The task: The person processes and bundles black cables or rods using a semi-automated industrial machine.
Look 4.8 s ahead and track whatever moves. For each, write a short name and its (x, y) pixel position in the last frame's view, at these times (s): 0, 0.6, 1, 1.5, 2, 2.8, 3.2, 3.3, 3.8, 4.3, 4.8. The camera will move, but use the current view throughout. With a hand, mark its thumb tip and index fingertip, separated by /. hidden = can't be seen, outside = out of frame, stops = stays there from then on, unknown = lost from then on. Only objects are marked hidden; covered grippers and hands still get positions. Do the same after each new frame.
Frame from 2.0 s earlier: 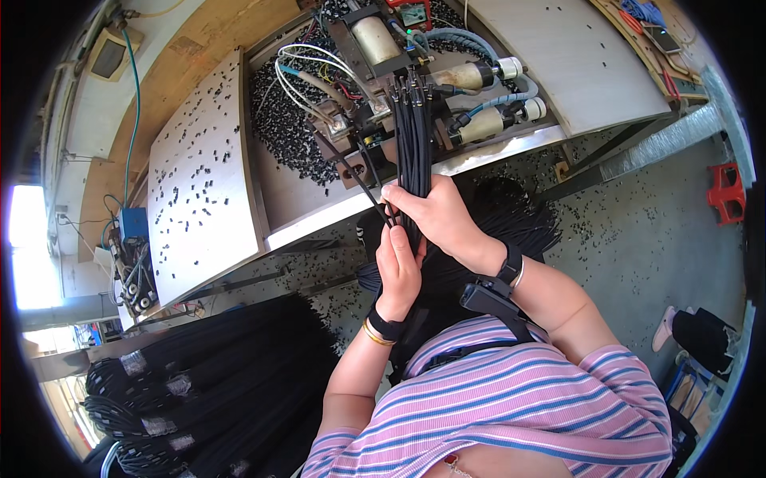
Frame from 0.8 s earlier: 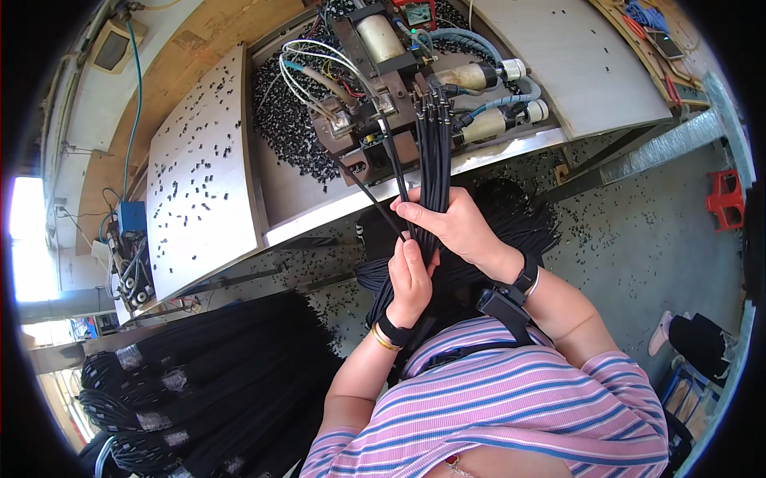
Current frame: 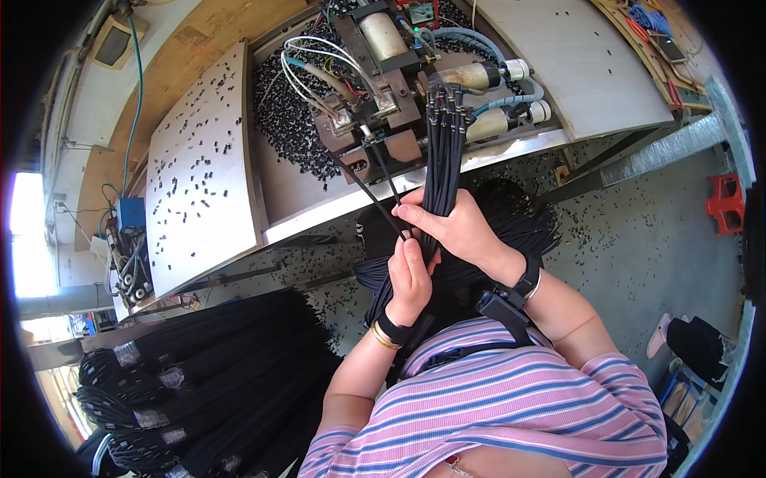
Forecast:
bundle of black cords: (439, 195) (415, 173) (413, 173) (442, 195) (424, 186) (458, 258) (446, 252) (452, 247) (457, 318) hidden (717, 358)
left hand: (408, 239)/(427, 241) (389, 224)/(411, 229) (388, 223)/(410, 228) (419, 236)/(436, 238) (407, 232)/(426, 239) (419, 301)/(393, 266) (392, 322)/(361, 295) (391, 321)/(362, 297) (402, 339)/(400, 324) (594, 427)/(585, 395) (681, 391)/(676, 379)
right hand: (404, 208)/(400, 210) (385, 186)/(385, 195) (383, 186)/(385, 197) (407, 207)/(405, 209) (396, 198)/(396, 205) (461, 228)/(460, 236) (459, 302)/(456, 281) (433, 305)/(426, 275) (478, 305)/(480, 297) unknown

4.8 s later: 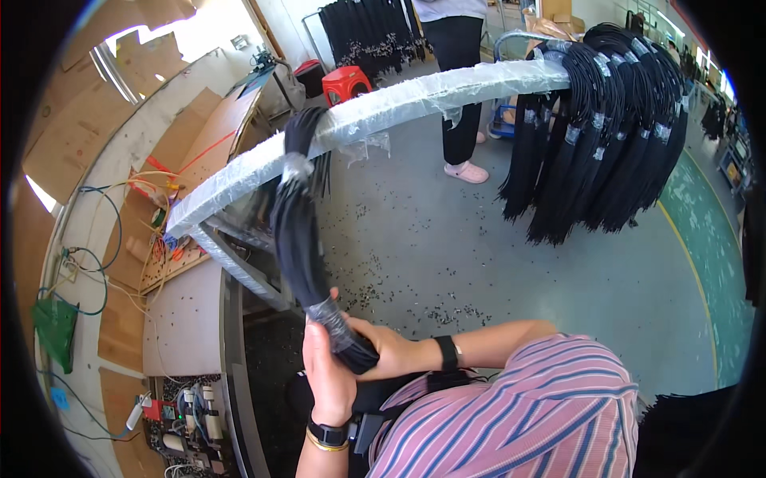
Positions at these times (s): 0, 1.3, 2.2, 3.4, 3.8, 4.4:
left hand: (298, 321)/(325, 301) outside unknown
right hand: (348, 375)/(330, 320) (289, 439)/(289, 449) unknown

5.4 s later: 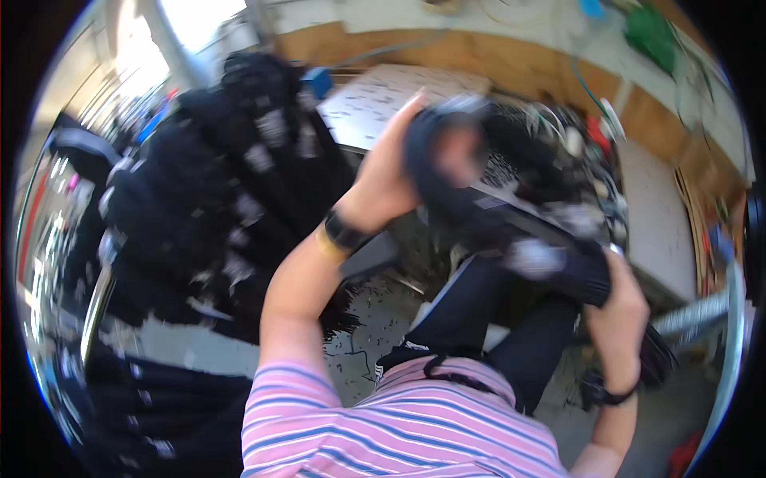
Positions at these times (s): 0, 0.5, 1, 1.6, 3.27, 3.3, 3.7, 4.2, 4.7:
bundle of black cords: (479, 221) (483, 291) (526, 314) (563, 315) (533, 323) (535, 319) (538, 280) (528, 250) (509, 229)
left hand: (412, 101)/(473, 133) (464, 299)/(470, 264) (522, 320)/(532, 308) (507, 307)/(517, 293) (554, 339)/(549, 339) (554, 334)/(549, 335) (544, 298)/(545, 298) (531, 271)/(525, 267) (522, 250)/(525, 253)
right hand: (599, 300)/(608, 260) (507, 345)/(510, 345) (531, 342)/(517, 346) (641, 321)/(639, 312) (586, 276)/(571, 265) (597, 265)/(581, 252) (544, 264)/(539, 264) (529, 215)/(527, 219) (529, 233)/(529, 230)

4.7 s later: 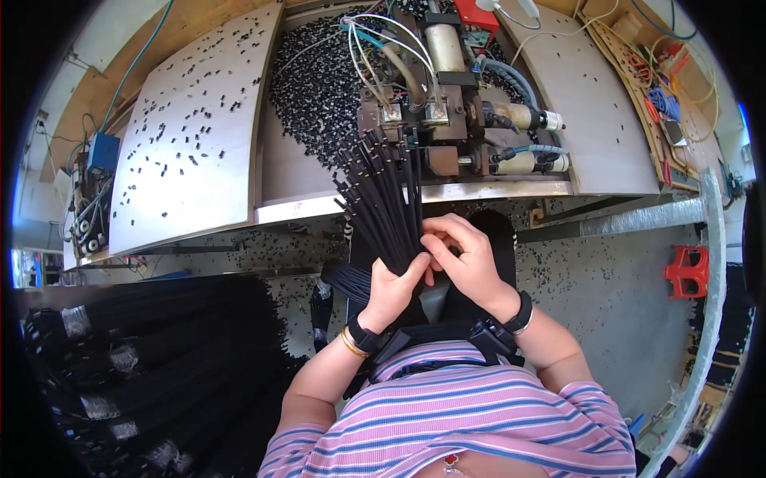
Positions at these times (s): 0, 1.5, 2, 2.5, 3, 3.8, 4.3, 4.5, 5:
bundle of black cords: (395, 239) (387, 245) (383, 234) (386, 240) (381, 233) (386, 249) (382, 244) (383, 244) (387, 247)
left hand: (427, 255)/(431, 256) (417, 248)/(419, 239) (414, 239)/(414, 230) (416, 241)/(419, 233) (408, 232)/(408, 222) (415, 250)/(414, 239) (409, 246)/(410, 236) (412, 247)/(412, 236) (417, 247)/(416, 235)
right hand: (427, 240)/(425, 228) (418, 220)/(410, 221) (413, 204)/(405, 210) (420, 215)/(414, 217) (416, 195)/(408, 203) (421, 221)/(413, 220) (418, 208)/(407, 216) stops

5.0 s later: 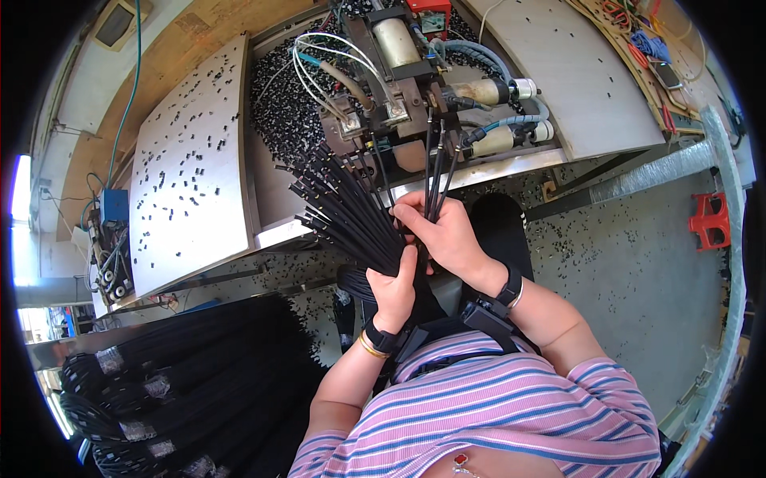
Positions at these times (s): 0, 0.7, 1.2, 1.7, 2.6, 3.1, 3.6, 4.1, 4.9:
bundle of black cords: (381, 251) (379, 247) (372, 237) (379, 249) (374, 246) (370, 245) (363, 236) (383, 251) (382, 252)
left hand: (411, 246)/(408, 234) (408, 243)/(407, 232) (401, 236)/(401, 228) (406, 245)/(405, 234) (402, 244)/(403, 232) (397, 241)/(395, 227) (391, 231)/(394, 222) (410, 247)/(404, 231) (412, 250)/(411, 236)

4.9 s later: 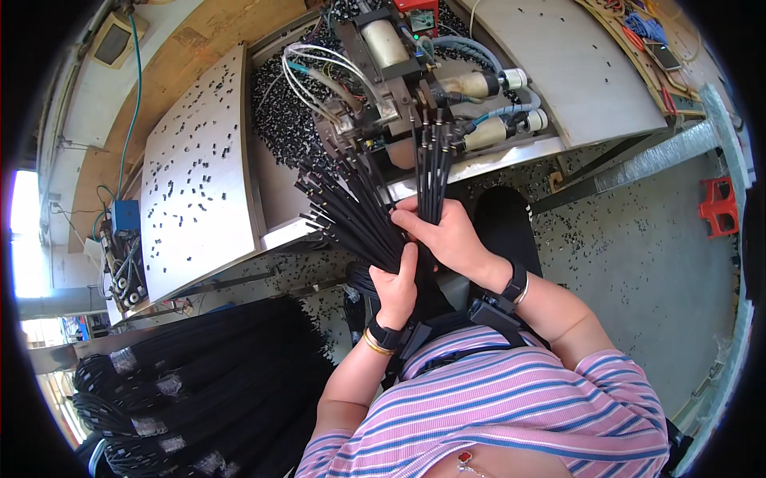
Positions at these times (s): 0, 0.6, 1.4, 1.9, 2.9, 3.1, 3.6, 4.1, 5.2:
bundle of black cords: (383, 249) (374, 242) (372, 247) (365, 243) (375, 244) (379, 244) stops
left hand: (412, 245)/(411, 232) (401, 239)/(400, 225) (401, 244)/(400, 239) (391, 236)/(393, 235) (402, 241)/(400, 232) (405, 242)/(404, 233) (406, 244)/(403, 230) (409, 246)/(408, 234) (407, 240)/(402, 226)
right hand: (399, 213)/(397, 218) (392, 203)/(391, 212) (397, 210)/(396, 212) (390, 197)/(390, 207) (387, 203)/(388, 214) (388, 208)/(388, 215) (392, 206)/(392, 212) (391, 212)/(391, 215) (400, 210)/(398, 210)

